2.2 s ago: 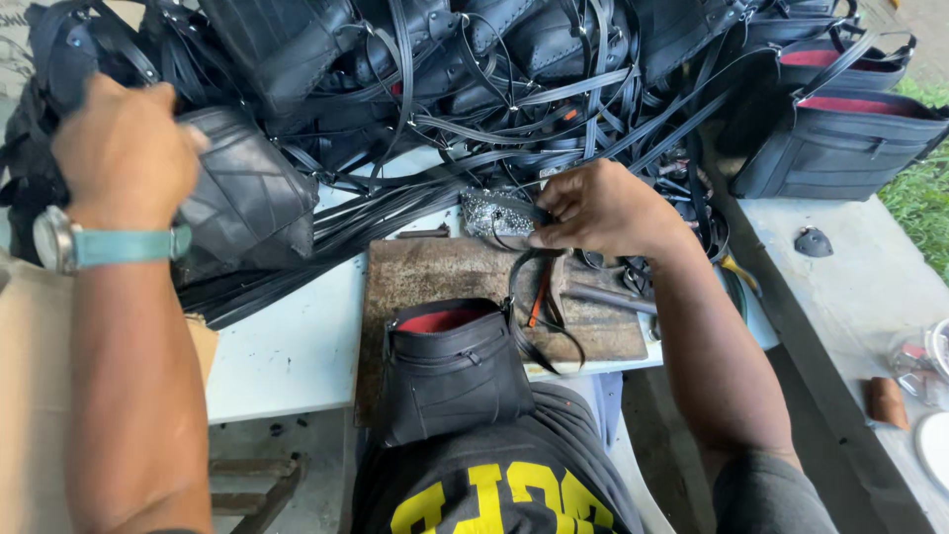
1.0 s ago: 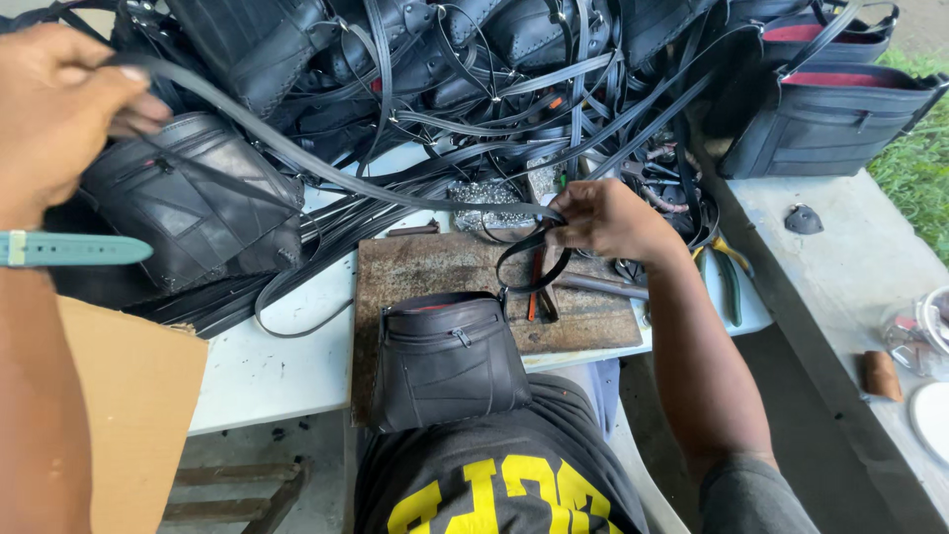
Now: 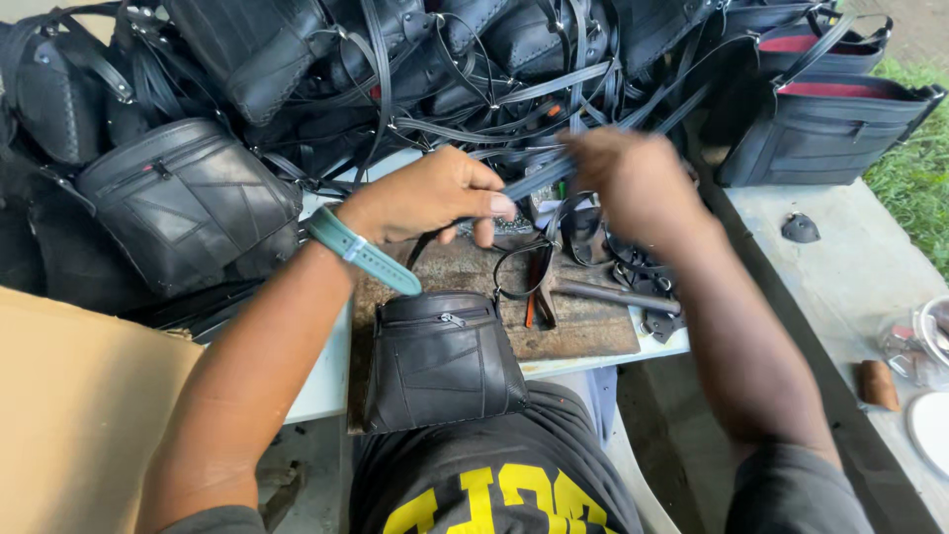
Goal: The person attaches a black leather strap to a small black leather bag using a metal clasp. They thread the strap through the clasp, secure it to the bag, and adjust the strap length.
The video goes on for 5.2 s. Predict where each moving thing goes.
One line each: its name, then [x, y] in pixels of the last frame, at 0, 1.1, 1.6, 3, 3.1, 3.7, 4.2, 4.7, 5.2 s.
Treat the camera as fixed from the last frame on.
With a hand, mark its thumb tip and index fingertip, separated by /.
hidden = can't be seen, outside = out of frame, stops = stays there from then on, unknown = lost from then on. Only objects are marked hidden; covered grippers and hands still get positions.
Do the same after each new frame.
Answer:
long black leather strap: [537, 178] [692, 218] [547, 319] [586, 182] [586, 182] [587, 206] [581, 209] [581, 206] [543, 219]
left hand: [505, 203]/[506, 218] [552, 274]/[519, 258] [489, 193]/[504, 188] [531, 229]/[538, 236] [530, 227]/[540, 234] [532, 242]/[542, 249] [525, 244]/[541, 247] [527, 240]/[541, 249] [517, 227]/[520, 238]
right hand: [588, 177]/[558, 147] [672, 239]/[673, 233] [500, 347]/[502, 334] [543, 209]/[562, 196] [546, 212]/[565, 198] [550, 231]/[559, 222] [541, 235]/[551, 226] [552, 226]/[553, 217] [549, 293]/[545, 251]

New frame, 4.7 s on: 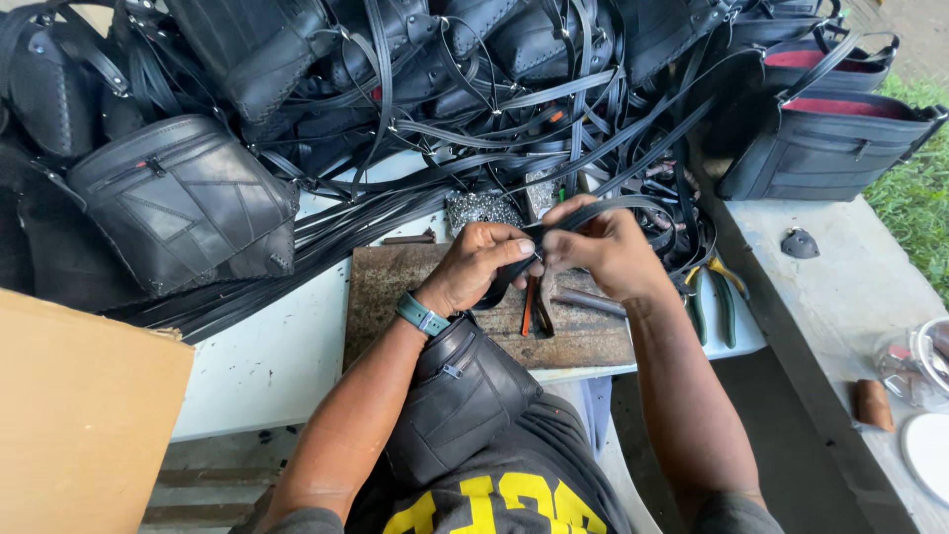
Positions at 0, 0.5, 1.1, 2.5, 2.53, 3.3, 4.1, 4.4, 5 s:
long black leather strap: [581, 214] [543, 225] [514, 226] [504, 211] [498, 208] [360, 195] [407, 207] [460, 172] [470, 201]
left hand: [526, 246]/[539, 255] [516, 232]/[519, 244] [508, 220]/[482, 227] [459, 219]/[476, 215] [440, 216]/[457, 209] [138, 190]/[155, 169] [360, 203]/[360, 203] [410, 212]/[410, 209] [446, 225]/[441, 227]
right hand: [551, 233]/[553, 224] [546, 300]/[543, 257] [515, 252]/[514, 218] [535, 230]/[522, 180] [535, 229]/[523, 178] [556, 247]/[567, 191] [550, 240]/[558, 186] [531, 187]/[508, 155] [488, 221]/[460, 193]

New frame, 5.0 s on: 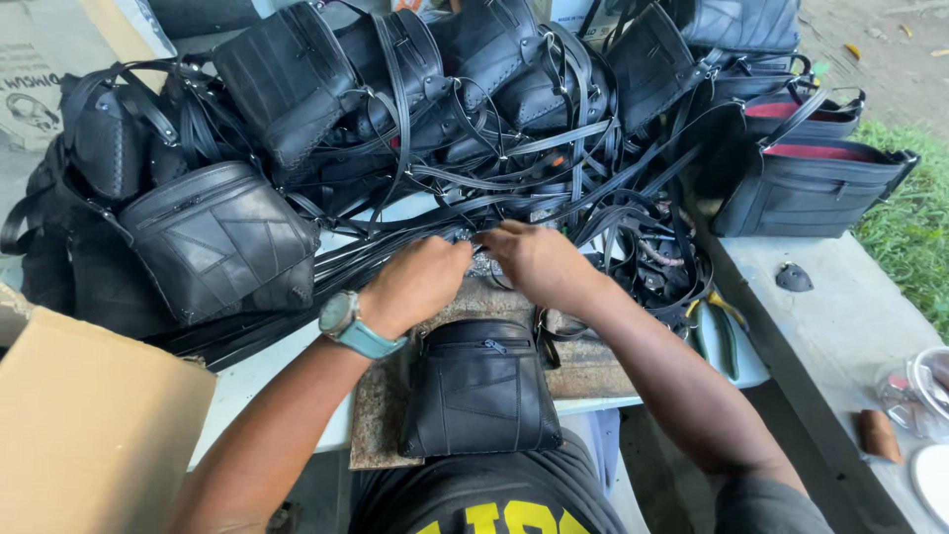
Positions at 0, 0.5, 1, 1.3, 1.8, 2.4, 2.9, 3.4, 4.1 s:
small black leather bag with red lining: [480, 389] [480, 389] [489, 363] [463, 407] [456, 427] [452, 438] [452, 438] [448, 441] [438, 431]
long black leather strap: [477, 242] [398, 255] [466, 284] [463, 311] [473, 332] [454, 329] stops
left hand: [455, 264]/[450, 266] [412, 290]/[419, 299] [416, 341]/[423, 324] [461, 384]/[463, 371] [428, 386]/[419, 376] [416, 405]/[400, 404] [409, 407]/[394, 403] [408, 411]/[396, 406] [426, 410]/[414, 385]
right hand: [495, 260]/[469, 234] [510, 233]/[516, 182] [495, 414]/[509, 389] [472, 456]/[470, 406] [458, 389]/[442, 376] [439, 404]/[431, 392] [433, 406]/[430, 395] [429, 411]/[427, 399] [440, 394]/[443, 376]

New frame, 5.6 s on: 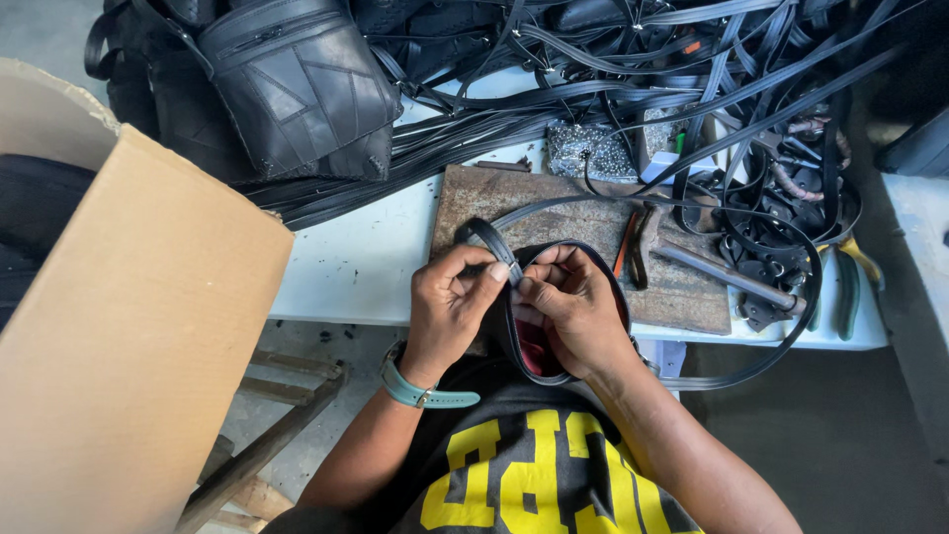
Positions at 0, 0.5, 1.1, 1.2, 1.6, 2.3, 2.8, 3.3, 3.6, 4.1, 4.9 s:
small black leather bag with red lining: [549, 317] [552, 318] [541, 305] [501, 294] [488, 314] [488, 320] [481, 327] stops
long black leather strap: [534, 208] [534, 205] [559, 201] [575, 209] [583, 177] [555, 201] [543, 192] [541, 190] [550, 191] [542, 202] [569, 206]
left hand: [502, 268]/[502, 269] [521, 290]/[511, 271] [496, 267]/[496, 253] [450, 253]/[460, 232] [520, 239]/[517, 253] [547, 228]/[541, 220] [548, 225]/[532, 232] [537, 218]/[525, 221] [543, 224]/[538, 221] [533, 247]/[537, 221] [513, 278]/[525, 260]
right hand: [529, 281]/[542, 260] [540, 277]/[552, 260] [638, 301]/[640, 275] [769, 191]/[778, 194] [680, 134]/[682, 136] [686, 136]/[682, 116] [693, 126]/[692, 118] [586, 219]/[597, 213] [552, 233]/[561, 227] [550, 244]/[568, 240] [552, 260]/[553, 244]

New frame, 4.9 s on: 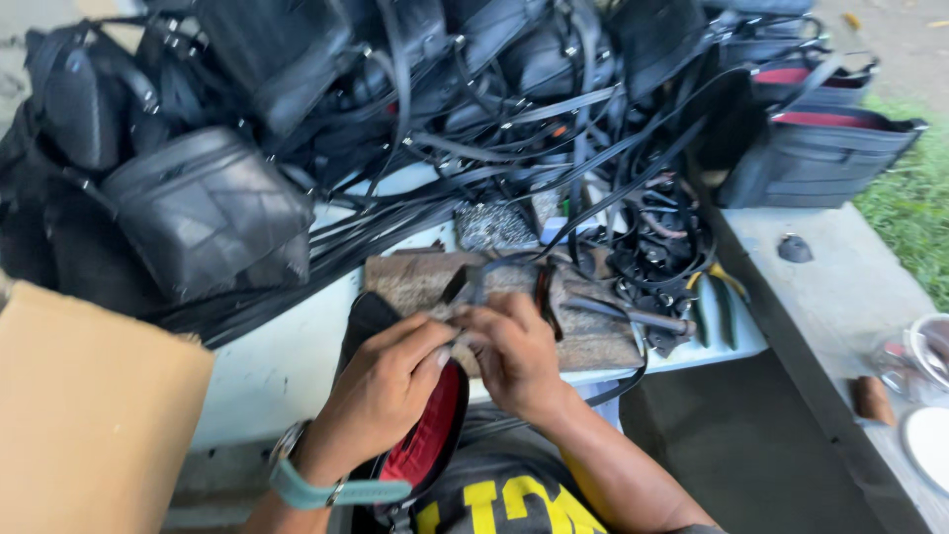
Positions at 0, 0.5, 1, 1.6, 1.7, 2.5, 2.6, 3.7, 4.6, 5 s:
small black leather bag with red lining: [415, 408] [405, 423] [352, 401] [303, 340] [357, 348] [440, 333] [442, 333] [418, 331] [422, 342] [474, 346]
long black leather strap: [474, 282] [433, 347] [496, 341] [466, 335] [460, 305] [352, 282] [346, 287] [426, 333] [408, 302] [377, 264]
left hand: [435, 356]/[444, 337] [414, 385]/[428, 370] [289, 348]/[297, 317] [196, 320]/[196, 305] [329, 327]/[323, 313] [450, 306]/[455, 303] [460, 304]/[464, 304] [475, 327]/[477, 313] [447, 354]/[428, 320] [425, 305]/[419, 292]
right hand: [471, 331]/[467, 317] [435, 379]/[456, 331] [534, 215]/[530, 208] [492, 222]/[498, 227] [493, 223]/[493, 227] [530, 233]/[531, 230] [525, 279]/[530, 275] [487, 327]/[509, 279] [457, 313]/[465, 297] [553, 439]/[509, 322]

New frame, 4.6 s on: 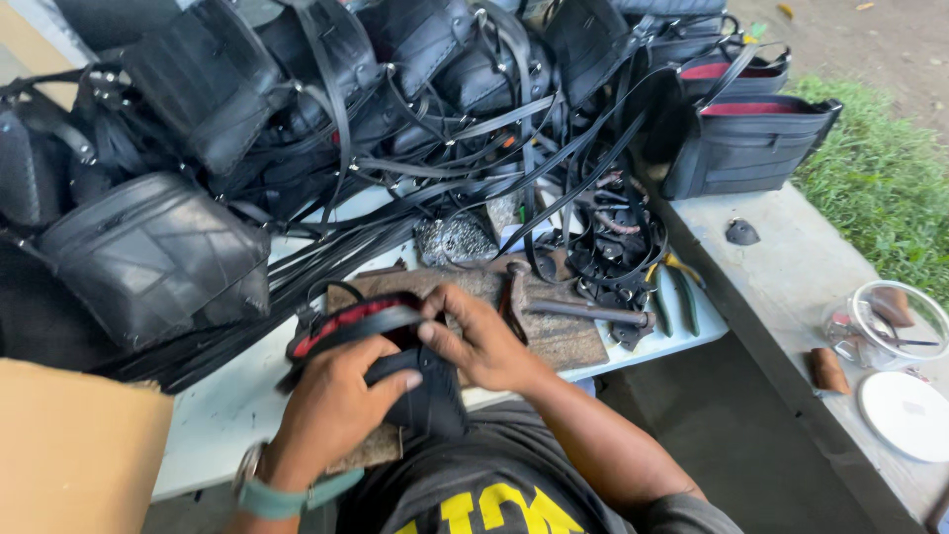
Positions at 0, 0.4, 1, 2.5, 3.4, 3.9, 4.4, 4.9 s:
small black leather bag with red lining: [389, 363] [435, 361] [583, 297] [535, 433] [531, 447] [526, 448] [523, 442] [513, 454]
long black leather strap: [371, 325] [333, 291] [403, 208] [408, 354] [408, 369] [408, 372] [420, 377] [445, 370]
short metal punch rod: [381, 271] [381, 271] [381, 271] hidden hidden [421, 268] [434, 313] [424, 289]
left hand: [415, 372]/[394, 340] [385, 326]/[379, 314] [375, 284]/[307, 204] [407, 266]/[397, 263] [414, 235]/[395, 243] [427, 249]/[400, 247] [437, 291]/[442, 303] [420, 282]/[423, 287]
right hand: [419, 330]/[427, 314] [521, 444]/[464, 334] [637, 317]/[635, 256] [568, 438]/[553, 392] [562, 451]/[539, 407] [556, 457]/[533, 412] [568, 441]/[532, 406] [521, 427]/[506, 399]

